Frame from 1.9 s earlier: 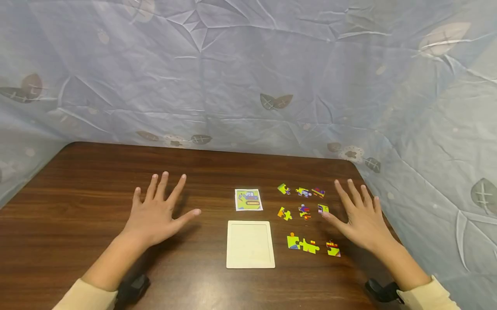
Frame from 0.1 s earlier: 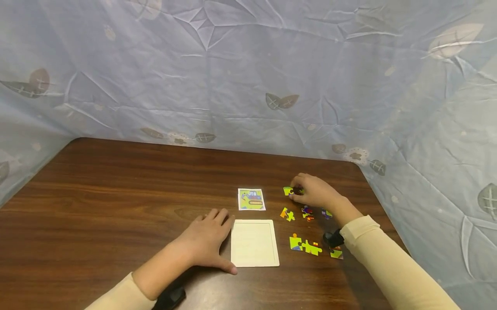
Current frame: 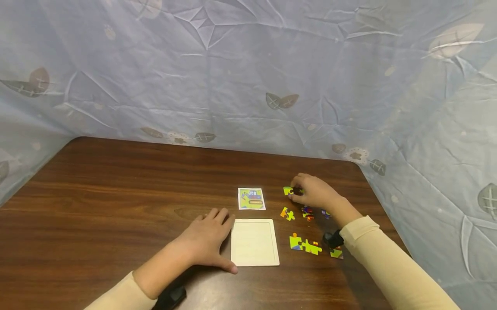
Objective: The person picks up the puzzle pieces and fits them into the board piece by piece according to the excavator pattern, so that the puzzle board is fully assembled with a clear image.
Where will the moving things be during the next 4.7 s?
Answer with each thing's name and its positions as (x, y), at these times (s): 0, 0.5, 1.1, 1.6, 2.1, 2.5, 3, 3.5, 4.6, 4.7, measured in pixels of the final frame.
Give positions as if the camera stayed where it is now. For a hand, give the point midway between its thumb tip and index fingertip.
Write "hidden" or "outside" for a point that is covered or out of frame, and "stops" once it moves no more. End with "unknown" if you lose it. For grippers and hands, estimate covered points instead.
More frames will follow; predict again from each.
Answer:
green corner puzzle piece with excavator arm joint: (289, 191) (271, 202) (244, 230) stops
right hand: (289, 193) (273, 204) (247, 230) (243, 232) (244, 234) (247, 231) (248, 231) (247, 231) (280, 206) (288, 202)

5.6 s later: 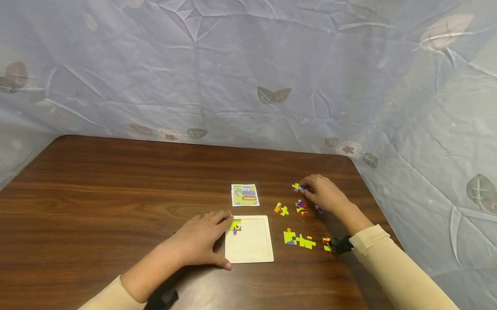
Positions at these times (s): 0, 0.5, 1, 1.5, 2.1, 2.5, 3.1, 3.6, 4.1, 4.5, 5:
green and blue puzzle piece with cab window: (299, 187) (297, 188) (270, 207) (251, 222) (246, 224) stops
right hand: (300, 188) (298, 190) (272, 209) (254, 224) (248, 227) (248, 228) (248, 226) (275, 214) (316, 207) stops

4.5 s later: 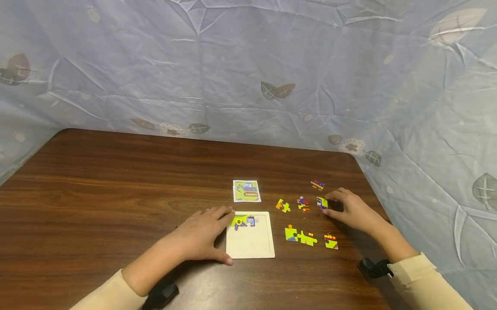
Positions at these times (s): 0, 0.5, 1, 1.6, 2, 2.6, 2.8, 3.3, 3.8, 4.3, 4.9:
green corner puzzle piece with purple cab edge: (322, 203) (321, 203) (320, 204) (278, 220) (264, 222) (260, 221) stops
right hand: (322, 205) (319, 205) (318, 205) (277, 221) (263, 224) (258, 225) (258, 225) (259, 223) (283, 207) stops

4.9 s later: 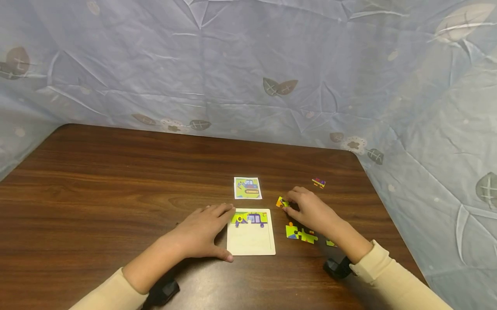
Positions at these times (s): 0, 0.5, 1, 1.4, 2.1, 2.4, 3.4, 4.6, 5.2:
green and orange edge puzzle piece: (283, 203) (274, 207) (249, 229) (237, 232) stops
green corner puzzle piece with orange tab: (292, 232) (292, 232) (292, 232) (292, 232) (292, 232) (292, 232) hidden (292, 231) (280, 229)
right hand: (283, 207) (273, 210) (249, 230) (239, 234) (237, 233) (237, 233) (253, 223) (295, 234) (282, 233)

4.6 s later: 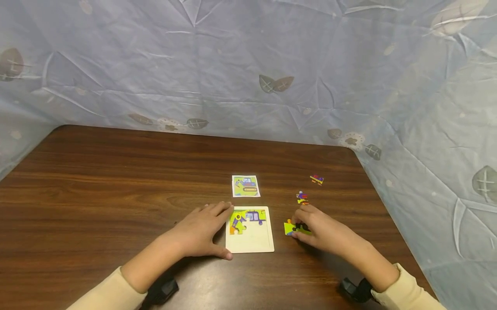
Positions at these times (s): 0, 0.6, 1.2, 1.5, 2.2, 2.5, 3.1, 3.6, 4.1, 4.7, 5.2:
green corner puzzle piece with orange tab: (290, 228) (278, 226) (243, 241) (236, 241) stops
right hand: (293, 231) (280, 230) (247, 240) (240, 240) (239, 243) (240, 245) (239, 244) (271, 212) (304, 200) stops

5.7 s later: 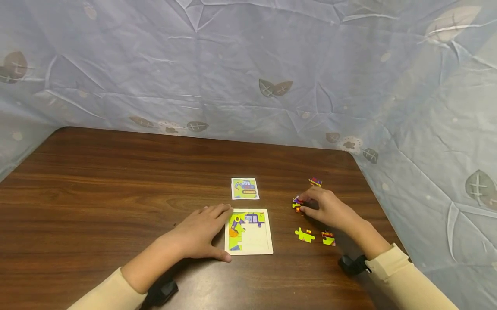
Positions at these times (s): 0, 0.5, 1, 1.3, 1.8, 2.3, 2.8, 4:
purple, red and green center puzzle piece: (297, 204) (269, 223) (254, 232) (249, 231) stops
right hand: (298, 205) (271, 222) (255, 232) (250, 231) (248, 232) (248, 232) (248, 232) (305, 189)

